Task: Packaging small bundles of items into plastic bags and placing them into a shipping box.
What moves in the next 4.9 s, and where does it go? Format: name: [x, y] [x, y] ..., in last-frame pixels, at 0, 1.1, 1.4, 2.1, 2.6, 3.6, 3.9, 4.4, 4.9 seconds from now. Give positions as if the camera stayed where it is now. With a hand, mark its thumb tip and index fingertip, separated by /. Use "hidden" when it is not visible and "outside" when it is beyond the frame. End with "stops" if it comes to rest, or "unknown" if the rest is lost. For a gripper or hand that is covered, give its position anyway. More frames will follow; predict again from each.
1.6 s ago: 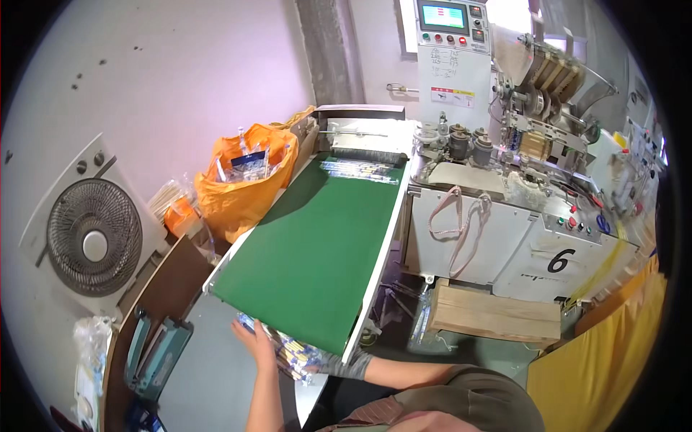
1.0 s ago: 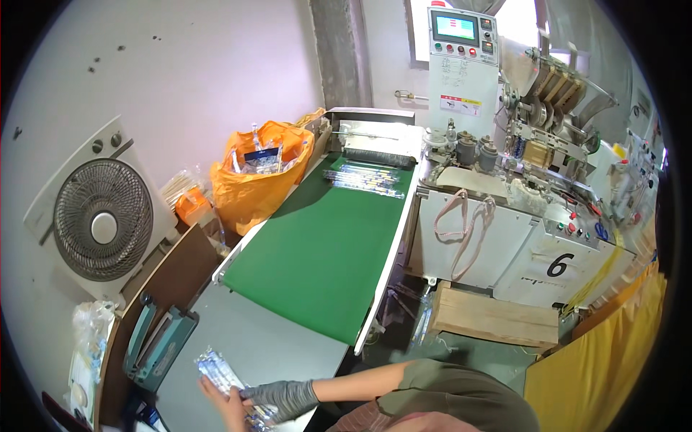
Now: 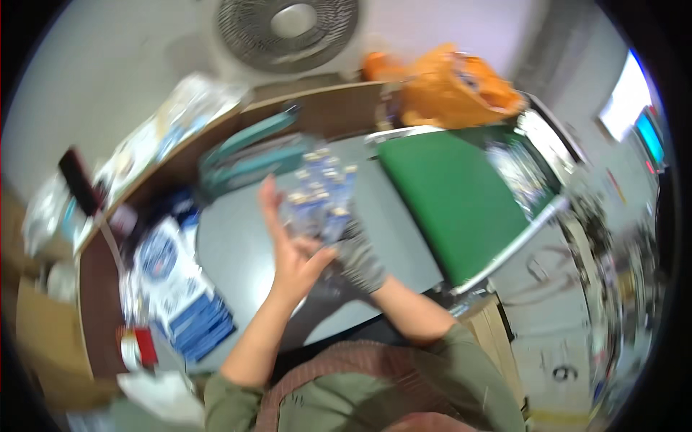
bundle of wrapped chopsticks: [319, 203] [309, 344] [310, 342] [342, 339] [342, 344] [352, 361] [324, 318] [331, 353] [332, 342]
blue and white plastic bag: [171, 276] [166, 277] [166, 278] [168, 284] [260, 295] [314, 293] [283, 259] [315, 287] [308, 285]
left hand: [333, 254]/[261, 194] [193, 332]/[185, 313] [194, 335]/[189, 315] [203, 316]/[196, 317] [309, 314]/[317, 299] [331, 371]/[329, 352] [291, 317]/[290, 300] [299, 358]/[292, 348] [295, 341]/[294, 332]
right hand: [295, 251]/[301, 206] [277, 308]/[278, 310] [281, 304]/[282, 307] [324, 297]/[320, 299] [323, 312]/[313, 305] [366, 368]/[360, 344] [327, 294]/[319, 267] [360, 334]/[349, 319] [368, 316]/[352, 307]

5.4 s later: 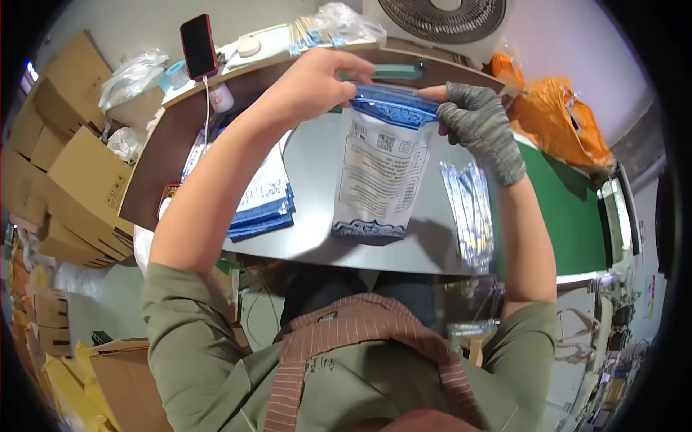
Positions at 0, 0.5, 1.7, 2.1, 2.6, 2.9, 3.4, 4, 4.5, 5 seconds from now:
blue and white plastic bag: [383, 162] [347, 172] [337, 167] stops
bundle of wrapped chopsticks: [469, 214] [462, 188] [445, 153] [446, 165] [371, 253] [363, 257] [377, 264] [422, 282] [403, 278] [392, 310]
blue and white plastic bag: [263, 181] [263, 181] [263, 181] [263, 181] [263, 181] [249, 157] [252, 152] [356, 190] [349, 197] [390, 210]
left hand: [345, 87]/[370, 64] [350, 220]/[358, 210] [463, 179]/[421, 133] [438, 216]/[434, 162] [314, 236]/[317, 221] [246, 210]/[246, 199] [261, 188]/[261, 184] [399, 238]/[391, 236] [381, 233]/[381, 230] [387, 286]/[402, 275]
right hand: [445, 106]/[426, 92] [452, 207]/[471, 187] [427, 161]/[427, 152] [432, 176]/[460, 136] [382, 211]/[378, 219] [372, 210]/[368, 217] [398, 214]/[392, 221] [445, 238]/[432, 241] [403, 226]/[392, 232] [400, 293]/[394, 278]

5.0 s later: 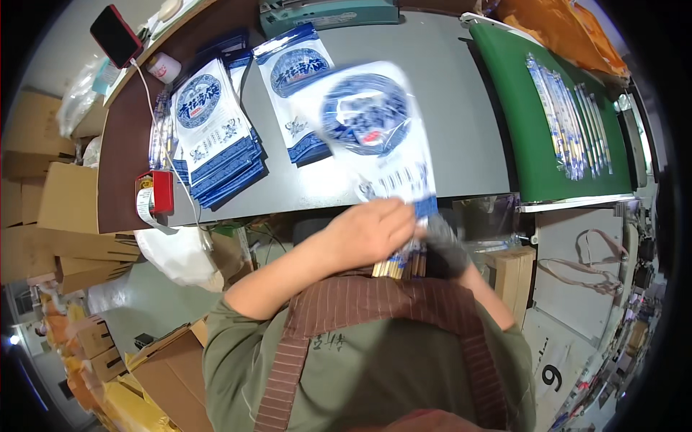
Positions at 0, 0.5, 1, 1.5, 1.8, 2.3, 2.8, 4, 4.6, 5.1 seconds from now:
blue and white plastic bag: [297, 95] [297, 95] [297, 95] [297, 95] [297, 95] [301, 192] [186, 379] hidden hidden hidden
bundle of wrapped chopsticks: [401, 257] [406, 217] hidden hidden hidden hidden hidden hidden hidden hidden
blue and white plastic bag: [376, 135] [409, 131] [448, 117] [297, 50] [303, 83] [337, 163] [206, 354] hidden hidden hidden
bundle of wrapped chopsticks: [567, 119] [567, 119] [567, 119] [567, 119] [567, 119] [567, 119] [567, 119] [567, 119] [486, 113] [400, 94]
left hand: [391, 229]/[406, 213] [378, 206]/[386, 187] [381, 69]/[411, 49] [278, 94]/[318, 67] [311, 150]/[318, 126] [371, 272]/[362, 258] [206, 374]/[204, 349] [163, 373]/[156, 379] [483, 113]/[456, 71] [363, 100]/[322, 71]
right hand: [408, 233]/[399, 214] [437, 201]/[443, 170] [565, 108]/[533, 83] [386, 88]/[354, 63] [370, 139]/[352, 119] [374, 134]/[341, 155] [202, 352]/[192, 329] [482, 190]/[487, 191] [446, 168]/[472, 133] [456, 121]/[481, 113]

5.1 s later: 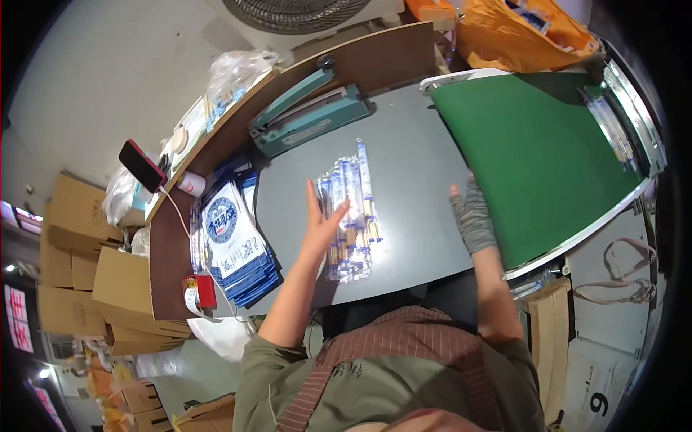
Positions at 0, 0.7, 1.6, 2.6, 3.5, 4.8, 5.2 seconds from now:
bundle of wrapped chopsticks: [350, 216] [331, 211] [337, 299] [367, 307] [405, 321] [417, 324] [414, 323]
blue and white plastic bag: [230, 233] [230, 233] [230, 233] [299, 233] [339, 220] [360, 213] [360, 217]
blue and white plastic bag: hidden hidden hidden [259, 256] [281, 256] stops
left hand: [346, 206]/[312, 183] [342, 203]/[312, 186] [272, 271]/[268, 263] [317, 300]/[318, 282] [361, 268]/[359, 262] [408, 268]/[384, 258] [398, 272]/[389, 260]
right hand: [440, 194]/[465, 174] [327, 202]/[333, 184] [330, 249]/[334, 254] [372, 250]/[373, 254] [418, 262]/[413, 266] [436, 265]/[433, 264] [432, 265]/[429, 265]

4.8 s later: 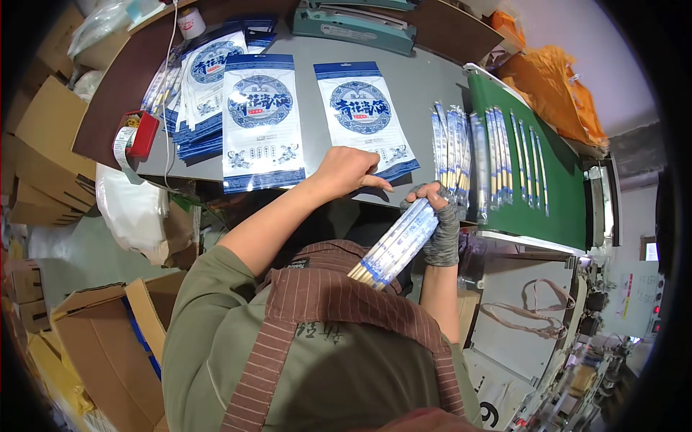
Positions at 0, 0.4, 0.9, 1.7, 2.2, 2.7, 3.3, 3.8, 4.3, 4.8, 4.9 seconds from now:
bundle of wrapped chopsticks: [396, 243] [394, 241] [394, 239] [350, 254] [342, 244] hidden hidden hidden hidden hidden hidden
blue and white plastic bag: [364, 121] [364, 124] [361, 121] [355, 168] [370, 150] [396, 87] [356, 92] [346, 85] stops
bundle of wrapped chopsticks: [481, 157] [481, 157] [481, 157] [481, 157] [481, 157] [481, 157] [481, 157] [440, 138] [440, 68] [426, 37] [415, 77]
left hand: [389, 191]/[365, 172] [379, 190]/[372, 176] [368, 189]/[369, 178] [343, 236]/[350, 227] [320, 220]/[323, 207] [370, 3]/[355, 12] [326, 136]/[326, 129] [415, 142]/[402, 121] [465, 109]/[436, 85] [413, 159]/[418, 79] [412, 195]/[413, 118]
right hand: [433, 194]/[424, 194] [430, 191]/[421, 192] [426, 188]/[418, 190] [370, 244]/[373, 230] [377, 227]/[381, 200] [488, 45]/[469, 36] [414, 142]/[429, 122] [457, 144]/[476, 155] [455, 109]/[451, 104] [417, 105]/[459, 84] [427, 113]/[465, 87]

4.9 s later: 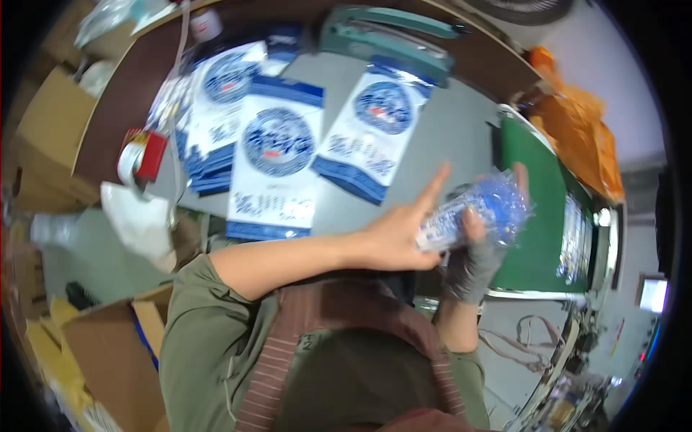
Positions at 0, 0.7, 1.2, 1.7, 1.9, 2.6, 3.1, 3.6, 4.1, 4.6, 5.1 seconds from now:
bundle of wrapped chopsticks: [476, 214] [366, 271] [379, 282] [383, 287] [366, 285] [330, 270] [324, 262] [292, 141] hidden hidden hidden
blue and white plastic bag: [276, 158] [273, 146] [263, 154] [259, 143] [289, 150] [326, 160] [261, 166] [315, 127] [359, 94] [387, 116] [375, 123]
left hand: [430, 261]/[443, 180] [254, 226]/[256, 213] [304, 212]/[304, 208] [290, 218]/[299, 205] [313, 217]/[322, 195] [312, 251]/[323, 239] [307, 247]/[315, 232] [249, 93]/[252, 77] [404, 146]/[298, 1] [353, 131]/[374, 125] [347, 152]/[369, 134]
right hand: [465, 200]/[505, 160] [378, 215]/[370, 208] [396, 231]/[389, 220] [401, 239]/[395, 224] [368, 233]/[364, 215] [322, 276]/[329, 224] [326, 220]/[338, 181] [359, 102]/[353, 73] [425, 22]/[388, 17] [418, 176]/[405, 163] [427, 193]/[412, 177]

